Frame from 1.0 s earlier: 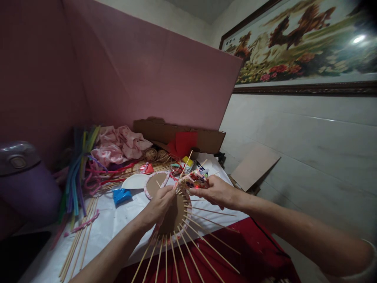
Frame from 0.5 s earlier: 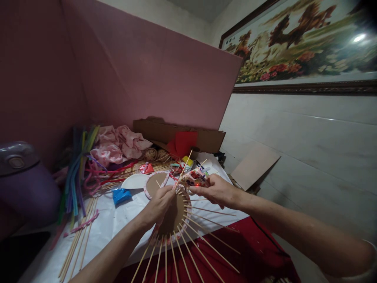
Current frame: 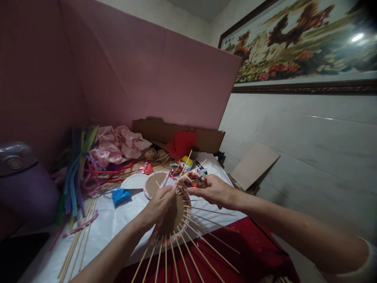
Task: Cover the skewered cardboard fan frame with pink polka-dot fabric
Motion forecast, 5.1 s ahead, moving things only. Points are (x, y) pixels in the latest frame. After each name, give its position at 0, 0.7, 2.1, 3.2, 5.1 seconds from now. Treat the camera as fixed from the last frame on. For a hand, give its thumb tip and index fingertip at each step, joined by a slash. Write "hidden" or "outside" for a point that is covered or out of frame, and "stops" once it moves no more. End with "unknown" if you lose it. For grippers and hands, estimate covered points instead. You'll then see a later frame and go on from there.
cardboard fan frame with skewers: (175, 213) (175, 213) hidden (172, 210) (143, 186)
floral hot glue gun: (195, 179) (196, 178) (252, 152) (229, 198) (229, 198)
right hand: (186, 189)/(205, 195) (187, 187)/(204, 194) (243, 161)/(238, 167) (184, 175)/(179, 174) (205, 172)/(201, 173)

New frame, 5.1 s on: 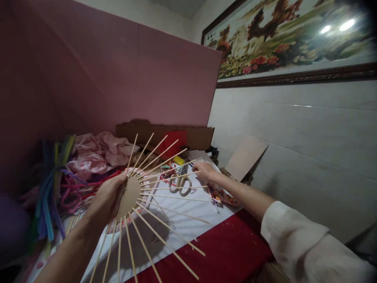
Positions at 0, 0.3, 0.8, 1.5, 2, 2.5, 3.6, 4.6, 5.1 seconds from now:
cardboard fan frame with skewers: (129, 197) (120, 193) (116, 192) (117, 192) (116, 193) (117, 192) (116, 193) (118, 194) (121, 194)
small yellow packet: (179, 160) (179, 160) (179, 160) (179, 160) (179, 160) hidden (176, 160) (176, 172) (176, 172)
left hand: (133, 177)/(135, 180) (125, 175)/(128, 173) (120, 175)/(124, 174) (123, 176)/(126, 174) (121, 176)/(124, 175) (123, 174)/(126, 174) (120, 175)/(124, 177) (123, 176)/(126, 177) (125, 176)/(129, 177)
right hand: (197, 172)/(193, 173) (184, 177)/(183, 178) (172, 188)/(173, 190) (189, 181)/(187, 178) (181, 169)/(182, 167) (168, 160)/(169, 161) (168, 172)/(169, 169) (175, 164)/(176, 162) (181, 163)/(181, 162)

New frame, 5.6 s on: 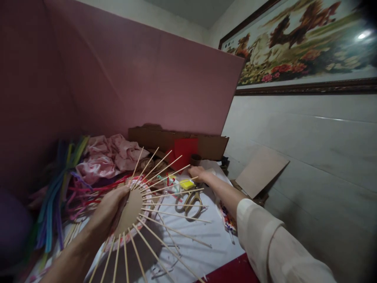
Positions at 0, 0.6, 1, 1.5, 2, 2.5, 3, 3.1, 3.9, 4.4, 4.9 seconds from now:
cardboard fan frame with skewers: (134, 214) (145, 224) (150, 231) stops
right hand: (189, 177)/(189, 175) (189, 168)/(187, 173) (176, 182)/(169, 188) (177, 181)/(170, 185) (176, 181)/(168, 186) (176, 180)/(168, 186) (174, 181)/(168, 184) (174, 179)/(169, 181) (173, 183)/(170, 187) (173, 183)/(169, 186) (173, 176)/(171, 181)

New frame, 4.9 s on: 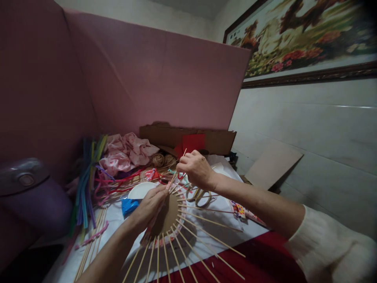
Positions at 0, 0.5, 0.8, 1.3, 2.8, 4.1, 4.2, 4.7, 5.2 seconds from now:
cardboard fan frame with skewers: (168, 214) (169, 214) (170, 215) (169, 215) (158, 205) (173, 220) stops
left hand: (170, 190)/(174, 189) (173, 189)/(180, 188) (173, 189)/(181, 190) (173, 190)/(179, 192) (158, 183)/(161, 188) (175, 194)/(183, 192) (175, 195)/(183, 194) (180, 193)/(188, 194) (179, 193)/(186, 193)
right hand: (183, 167)/(181, 171) (182, 171)/(179, 174) (181, 171)/(179, 175) (183, 163)/(179, 168) (208, 165)/(209, 163) (186, 178)/(182, 177) (186, 176)/(185, 178) (186, 173)/(184, 179) (186, 172)/(183, 178)

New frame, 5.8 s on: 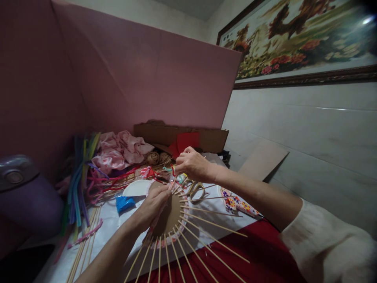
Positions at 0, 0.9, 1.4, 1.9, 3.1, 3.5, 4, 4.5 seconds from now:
cardboard fan frame with skewers: (170, 214) (166, 209) (155, 199) (155, 196) (182, 183) (190, 180) (189, 180) (192, 183)
left hand: (173, 189)/(181, 189) (169, 187)/(173, 191) (155, 179)/(161, 183) (151, 180)/(156, 179) (172, 187)/(170, 186) (161, 179)/(165, 179) (168, 182)/(168, 183) (172, 185)/(172, 186)
right hand: (182, 169)/(177, 175) (193, 151)/(188, 151) (187, 199)/(186, 200) unknown

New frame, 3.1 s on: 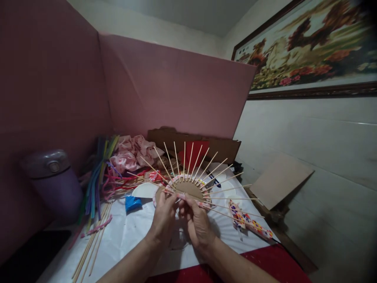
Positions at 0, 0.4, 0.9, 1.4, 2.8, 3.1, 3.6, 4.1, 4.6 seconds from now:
cardboard fan frame with skewers: (188, 189) (196, 187) (196, 188) (199, 190) (201, 192) (203, 193) stops
pink and white yarn strand: (178, 237) (180, 235) (180, 236) (181, 237) hidden (182, 229) (182, 227) (178, 226) (179, 204)
left hand: (179, 192)/(176, 190) (168, 183)/(172, 183) (175, 186)/(175, 187) (178, 190)/(178, 191) (188, 198)/(189, 198) (192, 209)/(187, 201) (186, 203)/(180, 207) (181, 198)/(178, 202) (195, 208)/(191, 225)
right hand: (186, 195)/(182, 199) (194, 192)/(189, 194) (194, 192)/(188, 196) (192, 194)/(189, 197) (194, 193)/(191, 198) (195, 195)/(193, 200) (197, 193)/(197, 197) stops

